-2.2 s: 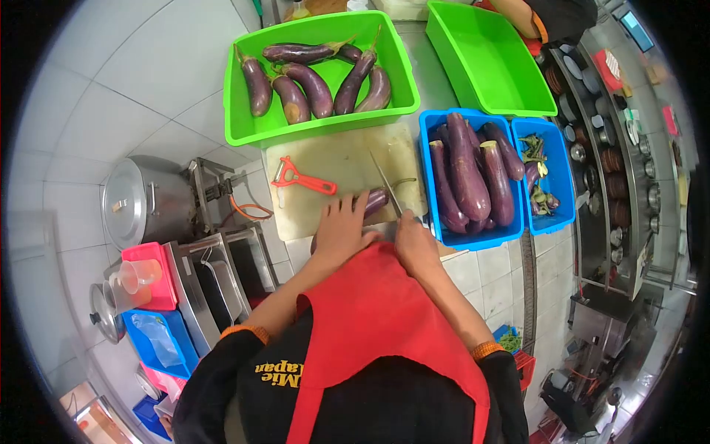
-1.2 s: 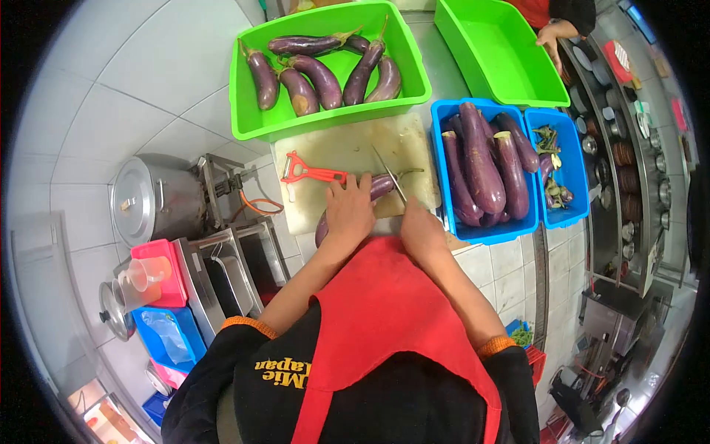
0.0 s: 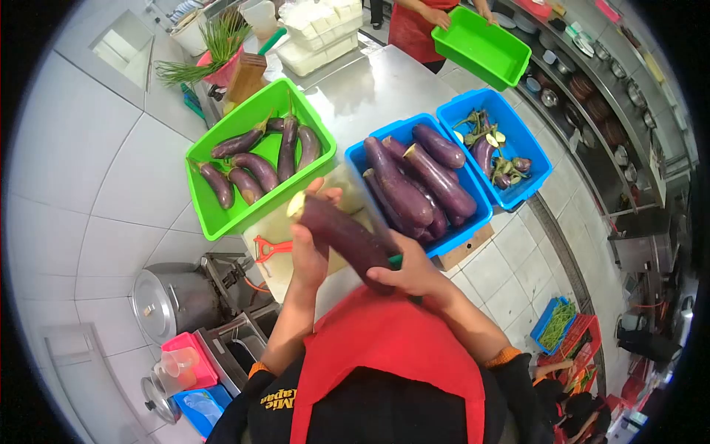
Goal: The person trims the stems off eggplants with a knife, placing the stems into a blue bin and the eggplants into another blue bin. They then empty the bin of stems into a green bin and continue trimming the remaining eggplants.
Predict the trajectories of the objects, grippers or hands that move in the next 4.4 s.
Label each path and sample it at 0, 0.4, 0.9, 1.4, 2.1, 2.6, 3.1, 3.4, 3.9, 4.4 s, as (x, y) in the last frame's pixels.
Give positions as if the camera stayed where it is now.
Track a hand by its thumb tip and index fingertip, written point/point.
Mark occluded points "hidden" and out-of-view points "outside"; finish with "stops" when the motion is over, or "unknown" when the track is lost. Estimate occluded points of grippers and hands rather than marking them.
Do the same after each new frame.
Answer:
green-handled knife: (377, 222) (467, 157) (472, 177) (521, 184) (510, 189) (467, 181) (507, 187) (516, 190) (481, 193) (425, 182)
purple eggplant: (344, 238) (433, 163) (439, 174) stops
purple eggplant: (397, 184) (397, 184) (397, 184) (397, 184) (326, 205) (403, 156) (407, 173) stops
eggplant with a brown patch: (245, 185) (245, 185) (245, 185) (245, 185) (245, 185) (245, 185) (245, 185) (242, 180) (228, 176) (307, 214)
green eggplant stem: (343, 213) (335, 210) (312, 223) hidden hidden hidden hidden hidden hidden hidden
left hand: (290, 219)/(318, 186) (345, 220)/(342, 207) (318, 219)/(314, 210) (488, 158)/(473, 120) (332, 228)/(311, 208) (435, 188)/(418, 155) (281, 153)/(275, 133) (255, 174)/(243, 176) (218, 165)/(229, 166) (321, 239)/(294, 206)
right hand: (368, 272)/(369, 228) (451, 193)/(471, 167) (453, 206)/(472, 182) (506, 199)/(517, 191) (503, 206)/(506, 202) (464, 202)/(468, 192) (507, 207)/(504, 201) (497, 220)/(505, 206) (471, 233)/(482, 209) (420, 211)/(422, 182)

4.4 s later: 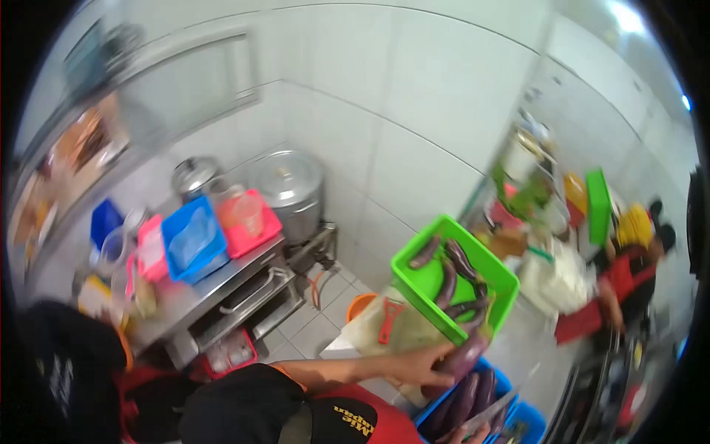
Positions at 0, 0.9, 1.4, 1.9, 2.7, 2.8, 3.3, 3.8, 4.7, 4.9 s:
green-handled knife: (483, 420) (440, 357) (483, 377) (486, 382) (434, 371) (426, 374) (411, 380) (410, 369) (405, 386) (405, 384)
eggplant with a brown patch: (458, 362) (377, 342) (424, 329) (426, 344) (393, 358) (390, 358) (385, 358) (387, 359) (388, 357) (383, 368)
green eggplant stem: (486, 319) (383, 292) (453, 254) (457, 282) (428, 359) (425, 366) (423, 367) (424, 364) (425, 370) (432, 366)
left hand: (449, 379)/(457, 348) (384, 348)/(373, 317) (413, 304)/(441, 299) (429, 310)/(459, 329) (400, 367)/(409, 344) (396, 368)/(408, 346) (391, 366)/(406, 347) (392, 365)/(406, 347) (396, 365)/(408, 347) (399, 374)/(408, 358)
right hand: (463, 425)/(480, 417) (432, 381)/(432, 371) (461, 388)/(466, 380) (472, 394)/(466, 388) (429, 397)/(431, 400) (420, 399)/(423, 400) (402, 398)/(403, 404) (402, 391)/(406, 390) (397, 403)/(400, 403) (400, 398)/(402, 401)

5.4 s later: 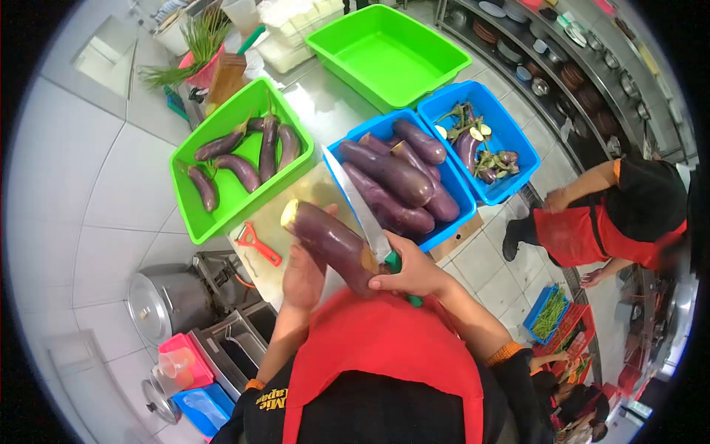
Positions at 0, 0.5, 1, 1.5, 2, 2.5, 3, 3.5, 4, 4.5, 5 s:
green-handled knife: (369, 224) (489, 155) (493, 155) (524, 194) (501, 173) (512, 173) (491, 174) (448, 176) (320, 238) (324, 241) (316, 230)
eggplant with a brown patch: (334, 244) (430, 153) (418, 153) stops
curved purple eggplant: (241, 169) (241, 169) (241, 169) (241, 169) (241, 169) (241, 169) (240, 167) (191, 219) (284, 262) (272, 260) (275, 258)
green eggplant stem: (317, 222) (322, 223) (449, 140) hidden hidden hidden hidden hidden hidden hidden hidden
curled green eggplant stem: hidden hidden hidden hidden hidden hidden hidden (205, 150) (293, 223) (314, 218) (317, 219)
left hand: (295, 239)/(311, 202) (315, 232)/(317, 220) (433, 150)/(433, 125) (286, 216)/(278, 206) (315, 243)/(316, 237) (424, 132)/(418, 98) (259, 163)/(244, 176) (180, 242)/(216, 231) (284, 285)/(266, 264) (295, 251)/(289, 235) (297, 252)/(292, 238)
right hand: (370, 283)/(364, 245) (455, 187)/(471, 159) (475, 169)/(475, 163) (515, 195)/(507, 192) (490, 180)/(485, 176) (496, 183)/(494, 176) (471, 190)/(473, 184) (426, 202)/(427, 194) (342, 260)/(344, 252) (350, 263)/(351, 259) (339, 250)/(340, 244)

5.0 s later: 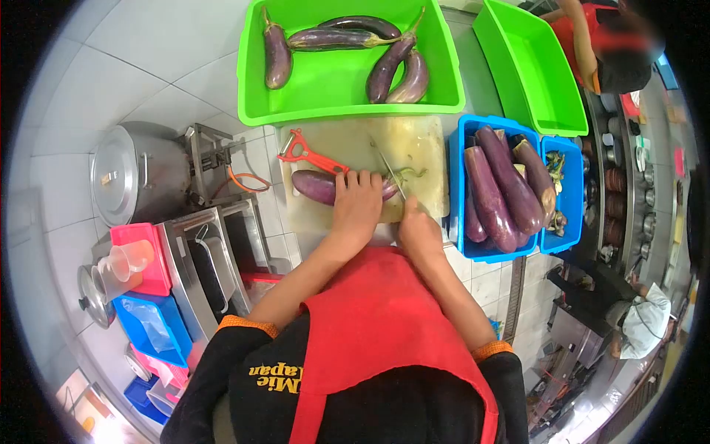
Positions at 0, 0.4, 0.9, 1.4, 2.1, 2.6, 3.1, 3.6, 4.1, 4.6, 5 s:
green-handled knife: (395, 181) (404, 199) (499, 235) (555, 255) (563, 267) (569, 279) (567, 266) (573, 268) (599, 248) (584, 236) (562, 291)
curved purple eggplant: (342, 190) (357, 203) (481, 275) (551, 289) (565, 304) (581, 320) (567, 323) (570, 321) (625, 270) (600, 241) (590, 228)
left hand: (368, 195)/(372, 177) (371, 209)/(378, 180) (450, 200)/(437, 132) (526, 212)/(522, 176) (538, 222)/(522, 221) (547, 254)/(533, 247) (508, 268)/(498, 266) (498, 247)/(500, 250) (524, 189)/(524, 180) (549, 194)/(566, 181) (587, 193)/(588, 182)
right hand: (411, 216)/(413, 209) (415, 224)/(418, 222) (493, 292)/(470, 236) (537, 288)/(533, 253) (535, 312)/(542, 279) (542, 324)/(552, 293) (544, 317)/(543, 288) (550, 312)/(546, 287) (578, 259)/(586, 245) (569, 245)/(575, 235) (558, 284)/(553, 282)

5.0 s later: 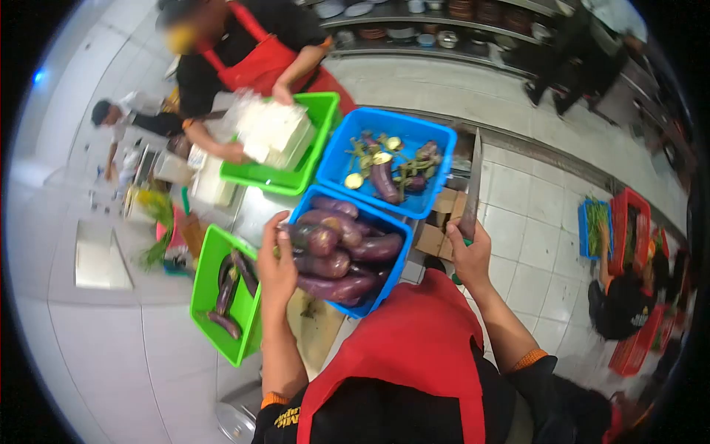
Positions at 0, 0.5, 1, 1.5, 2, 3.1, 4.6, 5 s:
green-handled knife: (470, 211) (490, 239) (472, 287) (367, 335) (316, 331) (347, 285) (320, 330) (332, 323)
curved purple eggplant: (311, 236) hidden hidden hidden (282, 238) stops
slender dark eggplant: (246, 272) (246, 272) (246, 272) (246, 272) (246, 272) (246, 272) (310, 358) (304, 348)
curled green eggplant stem: (308, 308) (308, 308) (308, 308) (308, 308) (308, 308) (330, 327) hidden hidden
left hand: (285, 227)/(288, 210) (357, 183)/(361, 133) (383, 284)/(388, 260) (380, 338)/(379, 335) (323, 350)/(326, 332) (336, 343)/(308, 324) (294, 360)/(300, 363) (318, 343)/(298, 334)
right hand: (448, 223)/(448, 225) (482, 262)/(481, 258) (459, 308)/(459, 295) (391, 357)/(399, 341) (341, 353)/(342, 344) (330, 317)/(333, 310) (340, 343)/(352, 337) (350, 334)/(359, 327)

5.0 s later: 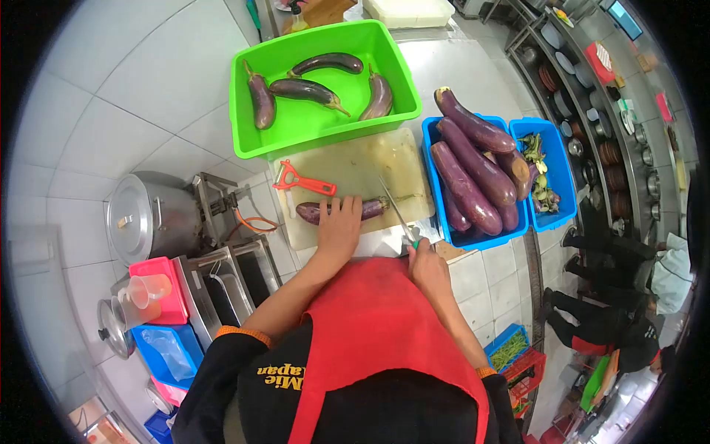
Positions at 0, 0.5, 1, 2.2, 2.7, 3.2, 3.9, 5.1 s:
green-handled knife: (401, 219) (397, 221) (395, 224) (548, 168) (561, 175) (565, 239) (256, 222) (346, 183)
slender dark eggplant: (341, 211) (341, 213) (342, 212) (513, 168) (504, 163) stops
green eggplant stem: (402, 199) (397, 194) (397, 192) (396, 191) (443, 133) hidden hidden hidden
left hand: (361, 221)/(356, 195) (356, 215)/(356, 204) (357, 211)/(353, 198) (396, 196)/(398, 180) (455, 146)/(448, 131) (479, 117)/(473, 98) (279, 216)/(289, 219) (364, 186)/(368, 195)
right hand: (410, 246)/(422, 247) (406, 248)/(419, 248) (405, 246)/(416, 242) (534, 208)/(548, 196) (544, 197)/(554, 189) (559, 243)/(549, 238) (402, 242)/(395, 234) (547, 213)/(551, 215)

